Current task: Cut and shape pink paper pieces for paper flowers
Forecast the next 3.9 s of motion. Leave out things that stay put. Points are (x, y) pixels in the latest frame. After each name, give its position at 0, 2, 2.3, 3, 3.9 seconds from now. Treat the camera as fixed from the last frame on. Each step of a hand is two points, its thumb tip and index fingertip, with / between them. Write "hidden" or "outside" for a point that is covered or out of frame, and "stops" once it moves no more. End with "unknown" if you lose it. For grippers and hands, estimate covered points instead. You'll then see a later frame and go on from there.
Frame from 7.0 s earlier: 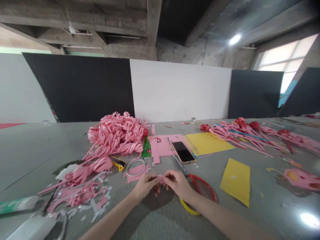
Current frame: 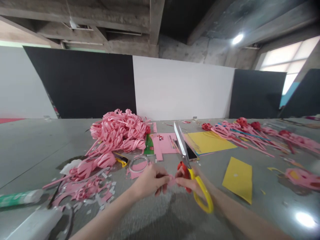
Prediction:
red and yellow handled scissors: (189, 169) (187, 176) (187, 176) (182, 168) (177, 169)
small pink paper circle: (171, 180) (161, 161) (161, 161) (162, 171) (163, 173)
left hand: (172, 178)/(164, 187) (162, 159)/(159, 172) (162, 159)/(159, 172) (163, 170)/(160, 181) (164, 171)/(161, 181)
right hand: (175, 180)/(181, 182) (188, 181)/(201, 188) (188, 179)/(203, 187) (183, 173)/(185, 172) (179, 174)/(183, 174)

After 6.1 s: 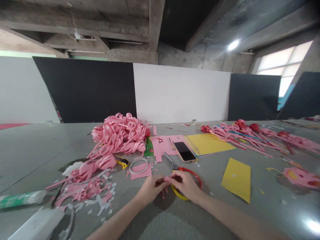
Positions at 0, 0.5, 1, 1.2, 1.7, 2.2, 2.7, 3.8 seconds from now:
left hand: (170, 181)/(169, 187) (169, 177)/(168, 183) (170, 179)/(169, 186) (167, 177)/(167, 186) (166, 187)/(172, 180) (168, 178)/(168, 184) (166, 176)/(165, 182) (167, 175)/(164, 183)
right hand: (168, 178)/(170, 183) (169, 177)/(170, 183) (169, 178)/(170, 183) (171, 177)/(170, 180) (171, 179)/(173, 184) (170, 180)/(172, 185) (171, 178)/(172, 181) (175, 173)/(176, 173)

